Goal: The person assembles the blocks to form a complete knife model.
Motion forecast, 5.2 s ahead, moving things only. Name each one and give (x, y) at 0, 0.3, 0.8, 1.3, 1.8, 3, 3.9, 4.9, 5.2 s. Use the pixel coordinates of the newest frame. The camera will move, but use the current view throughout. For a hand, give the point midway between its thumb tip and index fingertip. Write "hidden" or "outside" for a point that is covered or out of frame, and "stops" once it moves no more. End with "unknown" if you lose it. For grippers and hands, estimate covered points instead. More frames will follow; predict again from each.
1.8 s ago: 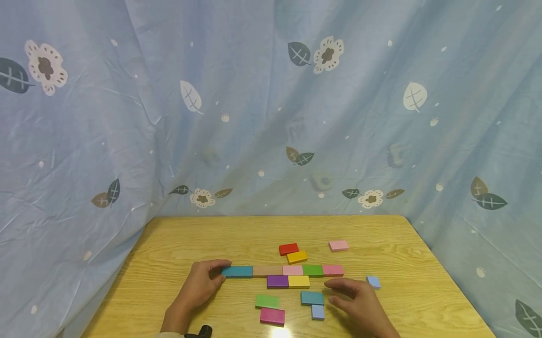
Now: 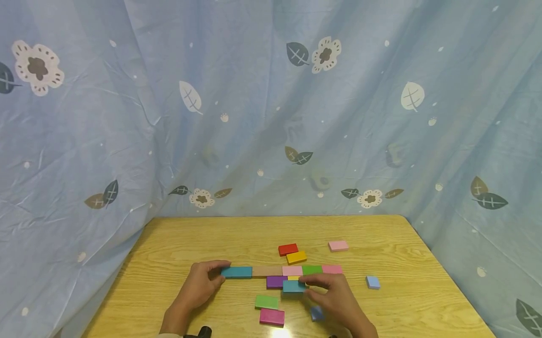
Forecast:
short teal block: (294, 286) (282, 287) (280, 288) (278, 293) stops
right hand: (302, 289) (290, 290) (287, 292) (285, 298) (283, 299) (282, 298) (313, 303) (277, 324) (277, 325)

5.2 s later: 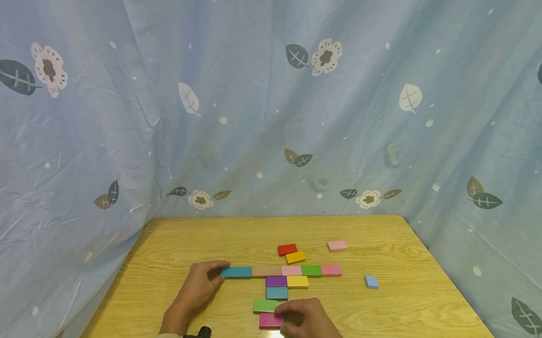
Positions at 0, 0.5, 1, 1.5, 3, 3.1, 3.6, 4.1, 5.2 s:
magenta block: (271, 320) (278, 315) (304, 292) (301, 292) stops
right hand: (277, 324) (286, 316) (311, 295) (308, 294) (305, 293) (305, 294) (303, 293) (278, 314) (272, 316)

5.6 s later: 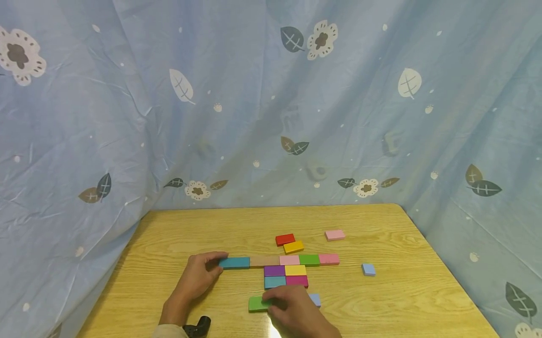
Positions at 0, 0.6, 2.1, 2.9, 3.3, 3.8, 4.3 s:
light green block: (260, 303) (275, 299) (271, 293) (278, 293) stops
left hand: (226, 264) (226, 264) (226, 262) (232, 256) (267, 283) (276, 300) (277, 299)
right hand: (266, 308) (281, 305) (276, 301) (300, 278) (329, 258) (347, 240) (345, 229)

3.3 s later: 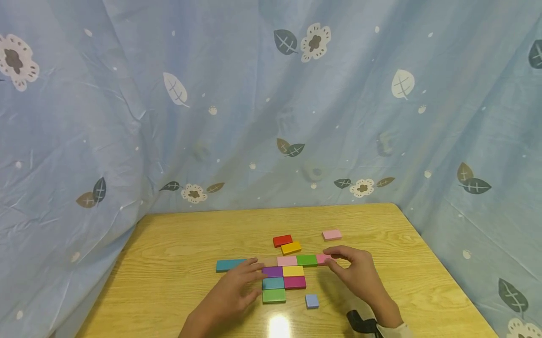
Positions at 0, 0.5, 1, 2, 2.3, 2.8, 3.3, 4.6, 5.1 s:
light pink block: (332, 235) (332, 235) (332, 235) (331, 235) (326, 240) (310, 264) (299, 284) (296, 294) (295, 293)
left hand: (265, 286) (274, 302) stops
right hand: (326, 259) (344, 241) (341, 230) (338, 235) (333, 243) (317, 267) (306, 286) (300, 297) (297, 296)

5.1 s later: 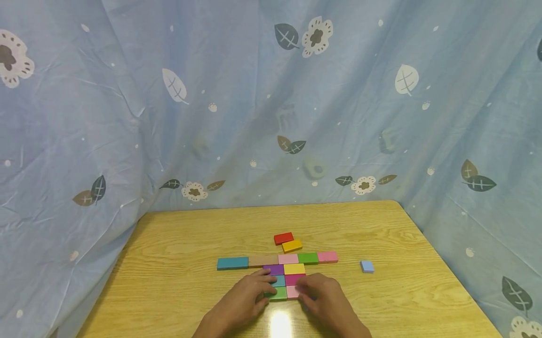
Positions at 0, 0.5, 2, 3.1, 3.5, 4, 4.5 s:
orange block: (292, 246) (292, 246) (292, 246) (292, 246) (292, 246) (299, 246) (321, 258)
left hand: (275, 300) (282, 295) (297, 299) stops
right hand: (298, 295) (308, 279) (310, 241) (296, 245) (297, 245) (305, 246) (328, 259)

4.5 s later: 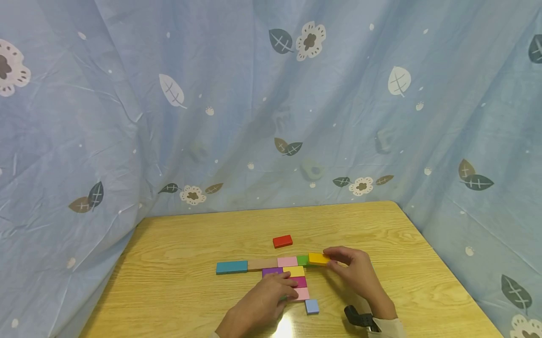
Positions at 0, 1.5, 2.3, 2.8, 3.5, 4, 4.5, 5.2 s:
orange block: (319, 259) (316, 269) (314, 269) stops
right hand: (326, 260) (324, 269) (321, 270) (318, 271) (316, 271) (312, 262) (297, 238) (287, 237)

